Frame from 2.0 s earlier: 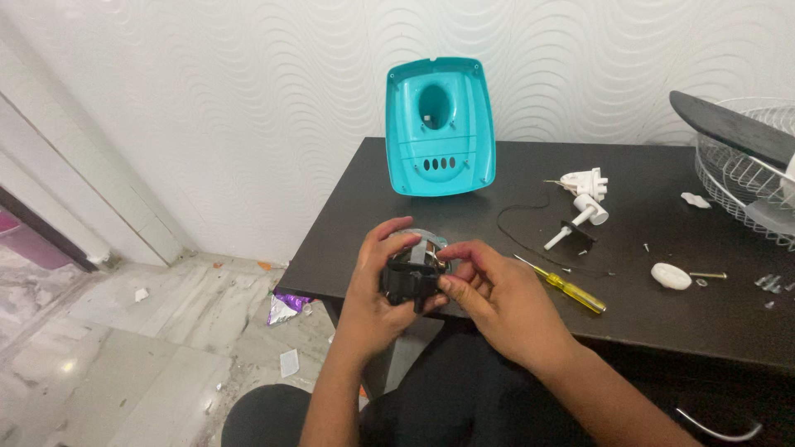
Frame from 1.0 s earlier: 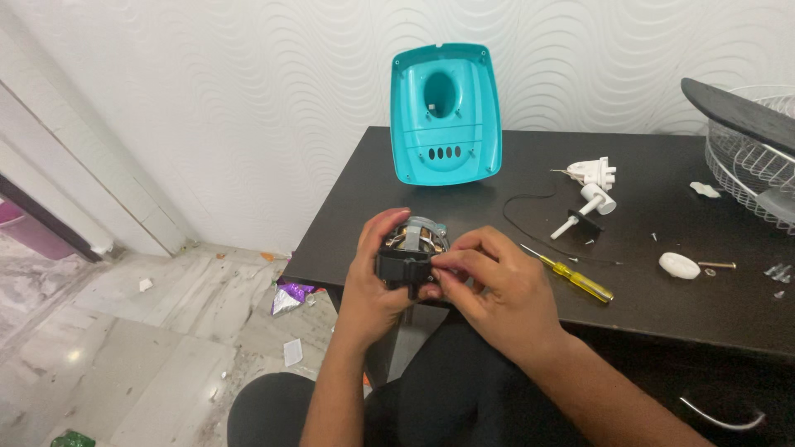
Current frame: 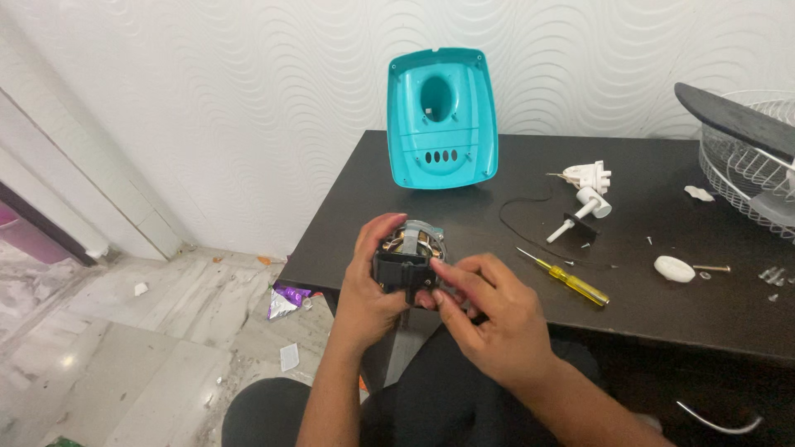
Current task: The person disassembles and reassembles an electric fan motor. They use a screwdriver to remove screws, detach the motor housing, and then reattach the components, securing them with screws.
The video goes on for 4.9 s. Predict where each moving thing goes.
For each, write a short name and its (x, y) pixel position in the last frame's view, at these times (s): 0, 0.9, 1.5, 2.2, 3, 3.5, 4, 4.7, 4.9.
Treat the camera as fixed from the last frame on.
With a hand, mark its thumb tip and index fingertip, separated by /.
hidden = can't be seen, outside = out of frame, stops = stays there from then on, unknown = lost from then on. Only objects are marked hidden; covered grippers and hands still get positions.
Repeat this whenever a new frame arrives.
metal fan motor with black gearbox: (409, 260) (409, 258) (414, 260) (417, 265) (419, 259) (425, 260) (438, 268) stops
yellow screwdriver: (570, 281) (561, 288) (507, 296) (501, 298) (490, 281) (501, 286) (502, 298) (523, 322) (520, 319)
left hand: (433, 299)/(404, 219) (446, 292)/(404, 216) (453, 289)/(407, 218) (458, 296)/(411, 223) (455, 295)/(415, 223) (460, 291)/(419, 220) (464, 302)/(438, 229) (454, 299)/(442, 246) (456, 303)/(440, 248)
right hand: (440, 299)/(437, 263) (566, 301)/(576, 290) (503, 317)/(502, 283) (500, 314)/(499, 300) (504, 282)/(522, 287) (500, 303)/(509, 280) (488, 310)/(496, 286) (529, 348)/(527, 320) (513, 337)/(524, 317)

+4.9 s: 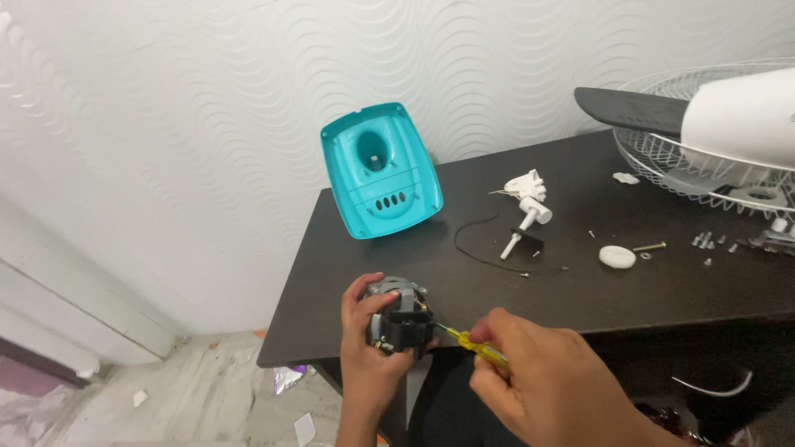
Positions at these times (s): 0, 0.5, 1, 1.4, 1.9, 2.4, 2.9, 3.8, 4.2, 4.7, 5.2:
metal fan motor with black gearbox: (400, 318) (396, 321) (371, 318) (364, 323) (367, 318) (363, 314) (362, 314) (339, 330) (339, 311) (341, 322) (346, 322)
yellow screwdriver: (477, 348) (458, 336) (429, 331) (395, 304) (394, 302) (392, 300) (371, 319) hidden hidden hidden hidden
left hand: (427, 341)/(396, 295) (422, 346)/(389, 301) (409, 336)/(361, 296) (403, 333)/(363, 293) (410, 332)/(362, 292) (403, 329)/(350, 291) (402, 330)/(349, 291) (378, 323)/(311, 289) (381, 324)/(314, 289) (381, 324)/(323, 287) (387, 322)/(321, 283)
right hand: (480, 364)/(486, 341) (460, 346)/(486, 350) (431, 352)/(438, 327) (368, 319)/(357, 292) (394, 332)/(367, 292) (404, 317)/(368, 259) (384, 338)/(340, 284) (329, 359)/(266, 336) (323, 365)/(284, 337) (334, 361)/(286, 335) (340, 349)/(286, 322)

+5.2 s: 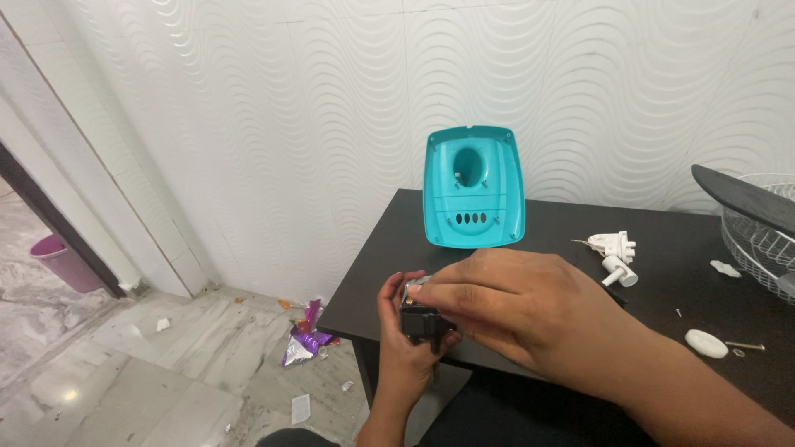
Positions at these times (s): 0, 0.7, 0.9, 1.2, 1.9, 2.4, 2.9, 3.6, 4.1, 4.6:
metal fan motor with black gearbox: (421, 315) (422, 312) (423, 307) (425, 310) (424, 309) (426, 295) (428, 310) (445, 298) (508, 295) (516, 314)
yellow screwdriver: hidden hidden hidden hidden (458, 312) (480, 315) (504, 319) (568, 313) (551, 306) (543, 329)
left hand: (464, 329)/(405, 271) (468, 333)/(418, 269) (469, 333)/(421, 269) (468, 332)/(416, 270) (464, 331)/(414, 273) (461, 332)/(416, 269) (455, 331)/(409, 277) (469, 300)/(420, 272) (532, 318)/(470, 273) (489, 320)/(491, 290)
right hand: (453, 334)/(417, 291) (453, 336)/(425, 295) (444, 340)/(419, 301) (463, 348)/(429, 297) (458, 340)/(451, 291) (441, 357)/(425, 327) (484, 346)/(473, 289) (579, 337)/(562, 321) (576, 340)/(565, 324) (546, 329)/(533, 317)

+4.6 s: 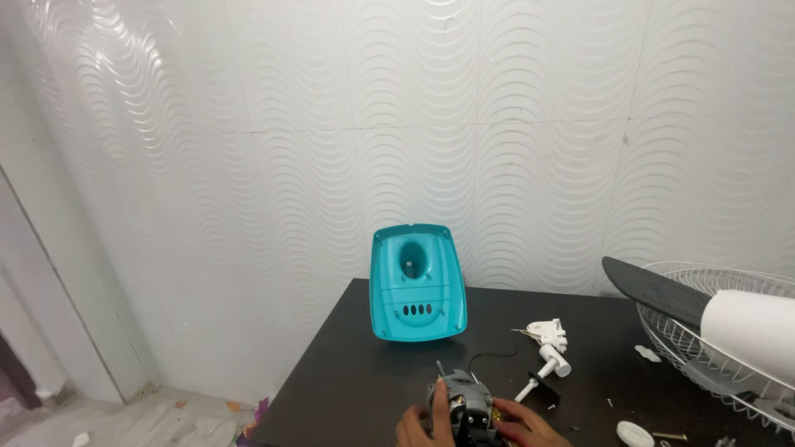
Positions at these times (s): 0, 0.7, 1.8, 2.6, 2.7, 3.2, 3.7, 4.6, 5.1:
metal fan motor with black gearbox: (466, 405) (491, 430) (473, 422) (471, 415) (471, 419) (471, 418) (470, 411) (476, 408) (479, 407)
yellow screwdriver: (498, 416) (519, 402) outside outside outside outside outside outside outside
left hand: (441, 412)/(441, 379) (476, 425)/(490, 397) outside/(481, 399) outside/(480, 397) outside/(480, 397) outside/(479, 401) outside/(482, 400) outside/(488, 394) outside/(495, 401)
right hand: (501, 416)/(489, 403) (545, 434)/(536, 410) outside outside outside outside outside outside outside

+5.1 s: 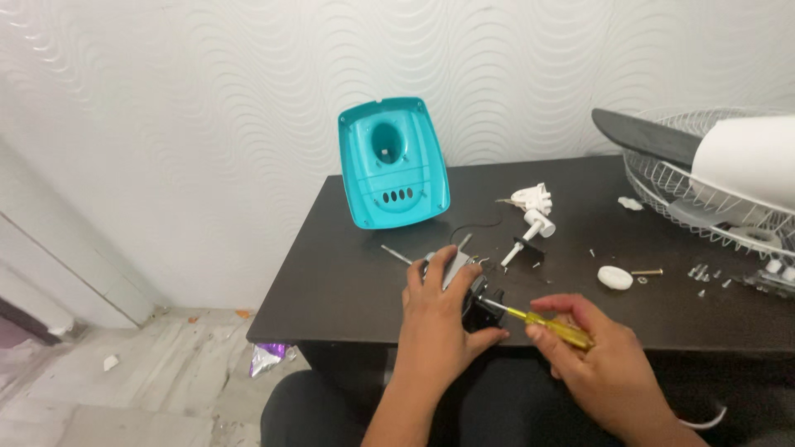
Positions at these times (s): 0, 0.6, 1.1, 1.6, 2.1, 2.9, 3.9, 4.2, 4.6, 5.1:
yellow screwdriver: (543, 323) (519, 321) (480, 339) (488, 339) (490, 323) (481, 341) (486, 340) (504, 324) (542, 321) (571, 334)
left hand: (504, 341)/(479, 272) (499, 338)/(476, 272) (499, 341)/(485, 278) (497, 336)/(480, 270) (498, 340)/(471, 267) (496, 336)/(476, 272) (496, 337)/(475, 276) (497, 334)/(473, 273) (497, 332)/(473, 273) (494, 325)/(474, 270)
right hand: (534, 336)/(537, 319) (542, 321)/(538, 339) (533, 354)/(517, 313) (535, 314)/(517, 334) (530, 328)/(535, 314) (526, 336)/(527, 311) (513, 332)/(513, 309) (518, 317)/(522, 323) (511, 343)/(503, 310) (514, 306)/(504, 316)

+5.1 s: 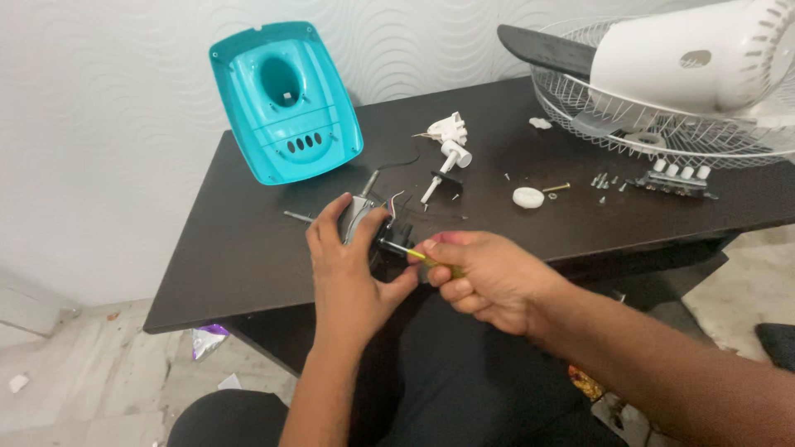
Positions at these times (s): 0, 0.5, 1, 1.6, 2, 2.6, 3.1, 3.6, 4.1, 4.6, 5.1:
metal fan motor with black gearbox: (365, 226) (367, 227) (363, 230) (361, 231) (357, 230) (353, 245) (359, 251) (340, 243) (318, 235) (321, 229) (327, 232)
yellow screwdriver: (424, 257) (430, 262) (422, 256) (427, 254) (427, 258) (490, 227) (487, 218) stops
black gearbox cover with white shaft: (445, 179) (445, 179) (445, 179) (445, 179) (445, 179) (445, 179) (445, 179) (446, 180) (407, 238) (375, 226) (377, 221)
left hand: (410, 269)/(382, 213) (416, 276)/(388, 213) (412, 278)/(384, 216) (411, 274)/(379, 216) (405, 274)/(375, 217) (397, 270)/(361, 221) (359, 265)/(345, 224) (365, 269)/(313, 214) (341, 251)/(290, 212) (345, 247)/(290, 202) (355, 254)/(300, 206)
right hand: (428, 246)/(420, 257) (442, 269)/(441, 262) (435, 260)/(439, 252) (433, 263)/(431, 240) (428, 265)/(426, 257) (503, 243)/(496, 222) (490, 192)/(436, 174) (454, 188)/(431, 175) (408, 238)/(415, 251) (374, 231)/(392, 227) (380, 228)/(404, 216)

